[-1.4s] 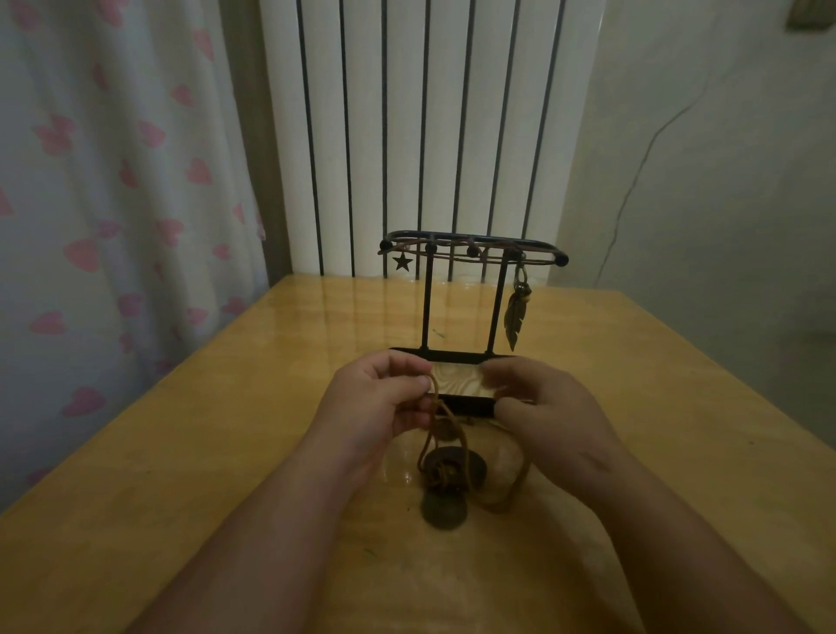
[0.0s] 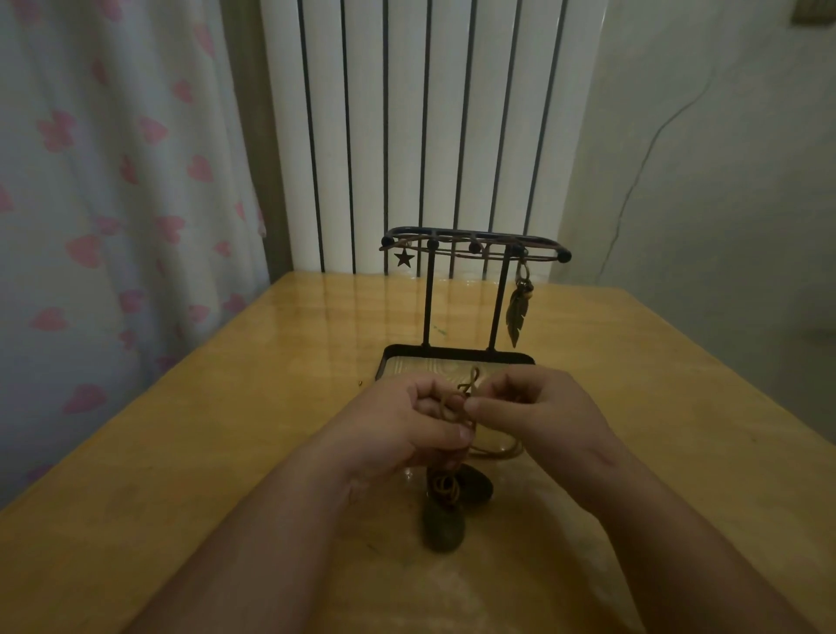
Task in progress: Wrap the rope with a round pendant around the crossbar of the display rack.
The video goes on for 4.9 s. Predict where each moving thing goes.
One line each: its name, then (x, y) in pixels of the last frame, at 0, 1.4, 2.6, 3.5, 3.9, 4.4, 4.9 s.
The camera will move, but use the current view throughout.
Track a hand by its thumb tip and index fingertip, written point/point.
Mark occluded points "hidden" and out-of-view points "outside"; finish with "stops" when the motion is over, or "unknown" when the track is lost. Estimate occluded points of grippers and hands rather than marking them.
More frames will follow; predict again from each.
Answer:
brown rope with round pendant: (449, 489) (461, 472) (463, 453) (468, 450) (455, 460) (451, 451) (452, 452)
left hand: (467, 442)/(474, 413) (462, 404)/(473, 410) (439, 380)/(456, 394) (434, 390)/(447, 407) (427, 396)/(438, 407) (428, 403)/(445, 391) (427, 383)/(438, 388)
right hand: (464, 401)/(471, 408) (468, 404)/(462, 420) (520, 376)/(508, 383) (505, 381)/(496, 380) (441, 424)/(441, 400) (509, 386)/(499, 386) (496, 380)/(482, 378)

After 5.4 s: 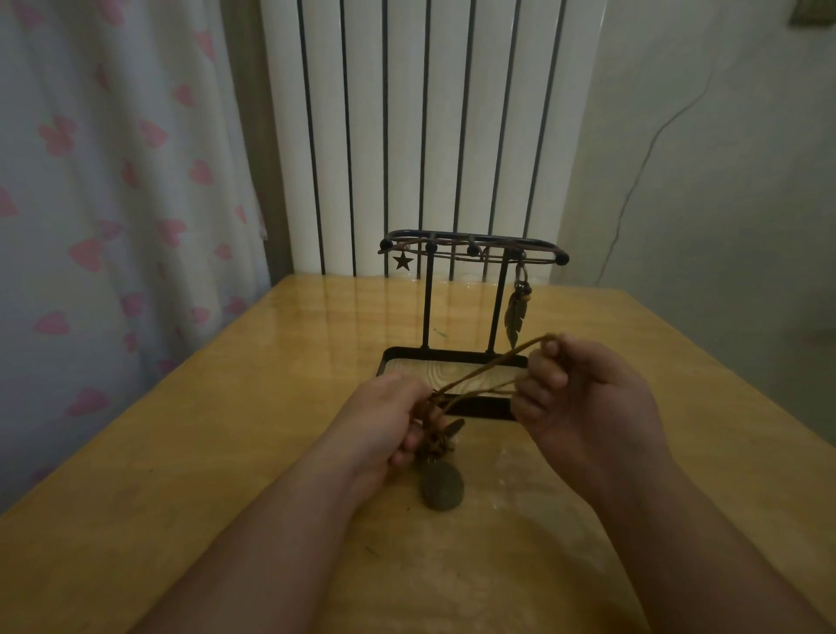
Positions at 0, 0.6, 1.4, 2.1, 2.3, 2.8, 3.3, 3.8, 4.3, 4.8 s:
brown rope with round pendant: (438, 447) (431, 455) (433, 444) (396, 498) stops
left hand: (425, 385)/(439, 403) (447, 384)/(455, 395) (416, 382)/(432, 393) (414, 349)/(437, 407) (453, 403)/(455, 417) (479, 414)/(492, 398) (454, 392)/(457, 391) (399, 350)/(406, 346) (389, 382)/(411, 364) (397, 377)/(422, 368)
right hand: (552, 340)/(551, 356) (452, 400)/(442, 391) (521, 350)/(522, 331) (577, 350)/(573, 337) (572, 369)/(562, 349) (506, 386)/(493, 375) (523, 380)/(510, 359) (519, 360)/(499, 357) (513, 363)/(509, 355) (535, 353)/(536, 338)

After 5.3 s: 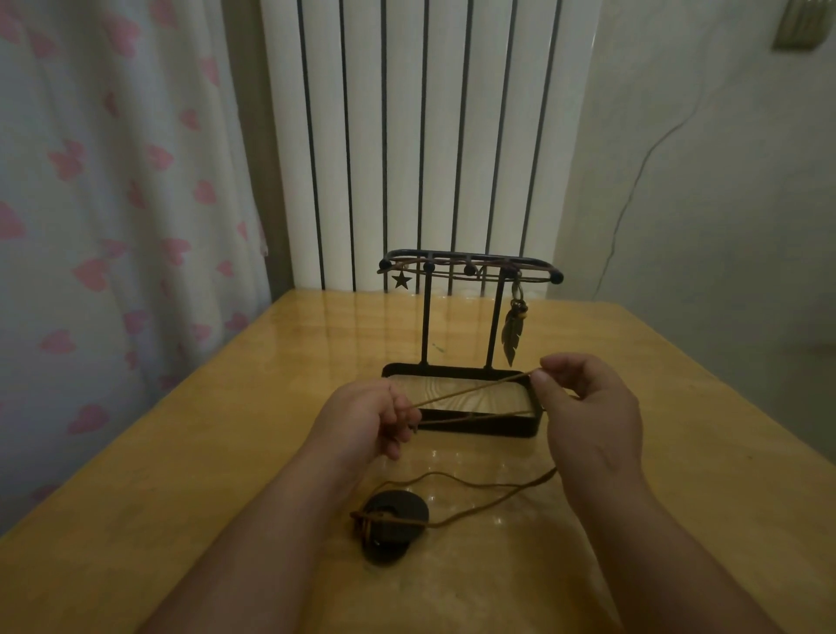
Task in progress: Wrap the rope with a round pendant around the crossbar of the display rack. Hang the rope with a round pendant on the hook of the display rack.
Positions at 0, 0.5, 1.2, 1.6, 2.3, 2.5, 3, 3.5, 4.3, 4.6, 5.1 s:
brown rope with round pendant: (393, 516) (394, 519) (396, 500) (479, 394) (481, 347) (496, 342) (510, 337) (548, 336) (459, 458) (458, 472) (460, 469)
left hand: (392, 409)/(409, 413) (372, 352)/(379, 356) (354, 289)/(363, 286) (360, 260)/(370, 253) (372, 261)/(377, 244) (372, 276)/(374, 258) (401, 251)/(408, 229) (399, 255)/(410, 240) (401, 280)/(392, 246) (476, 367)/(487, 355) (493, 357)/(508, 364)
right hand: (538, 368)/(540, 356) (511, 362)/(498, 382) (502, 291)/(483, 303) (506, 238)/(488, 252) (503, 199)/(488, 210) (512, 192)/(494, 205) (531, 200)/(516, 205) (538, 219)/(532, 214) (547, 319)/(538, 311) (510, 329)/(499, 329) (502, 322)/(509, 318)

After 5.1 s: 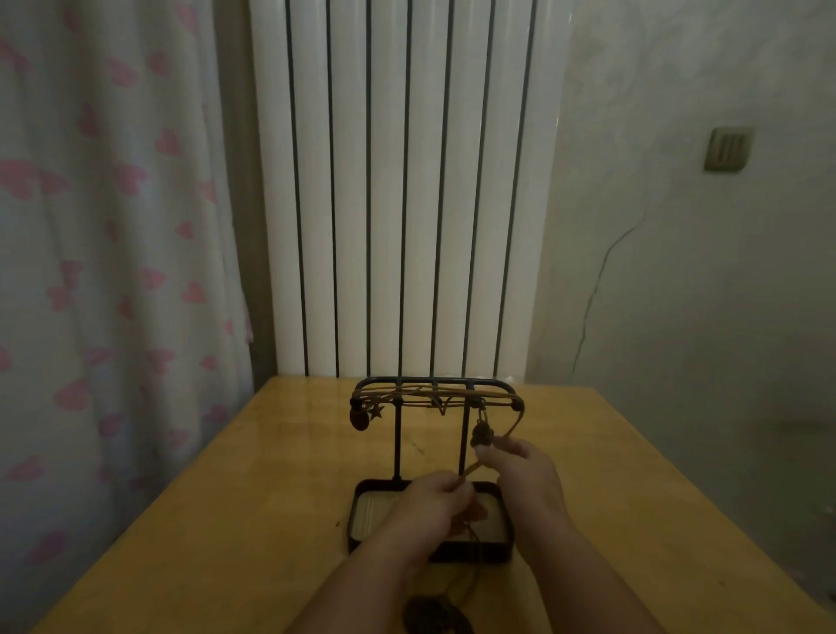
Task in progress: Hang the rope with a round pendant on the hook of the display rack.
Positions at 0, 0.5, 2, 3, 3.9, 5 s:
brown rope with round pendant: (436, 614) (434, 607) (331, 418) (382, 380) (452, 393) (429, 443)
left hand: (468, 484)/(482, 490) (411, 453)/(424, 465) (330, 384)/(343, 381) (358, 363)/(371, 367) (361, 394)/(376, 360) (409, 377)/(401, 370)
right hand: (475, 448)/(483, 440) (499, 396)/(497, 381) (503, 397)/(495, 386) (371, 388)/(373, 370) (436, 393)/(446, 388) (413, 444)/(433, 431)

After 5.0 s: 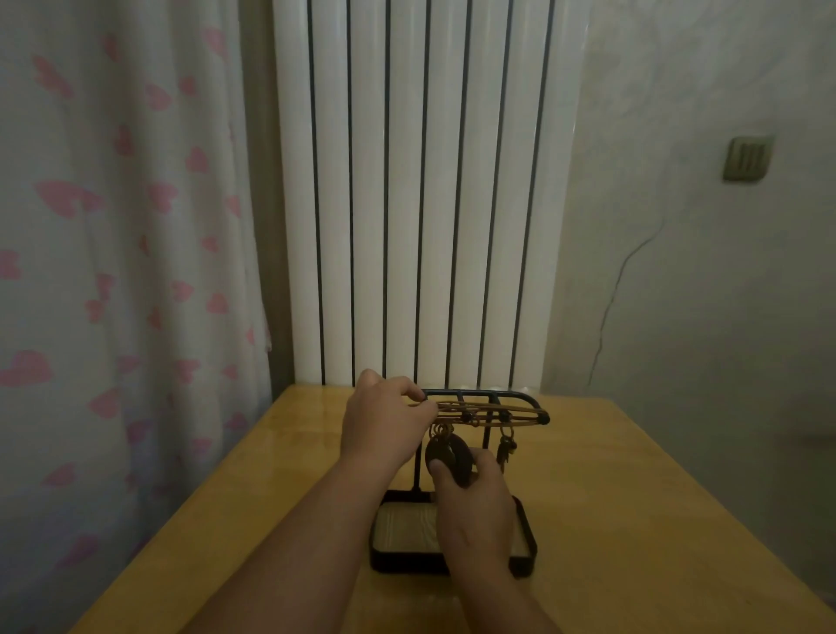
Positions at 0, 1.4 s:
brown rope with round pendant: (449, 455) (426, 448)
left hand: (430, 389)/(422, 382) (395, 409)/(389, 374)
right hand: (435, 455)/(454, 443) (456, 489)/(467, 469)

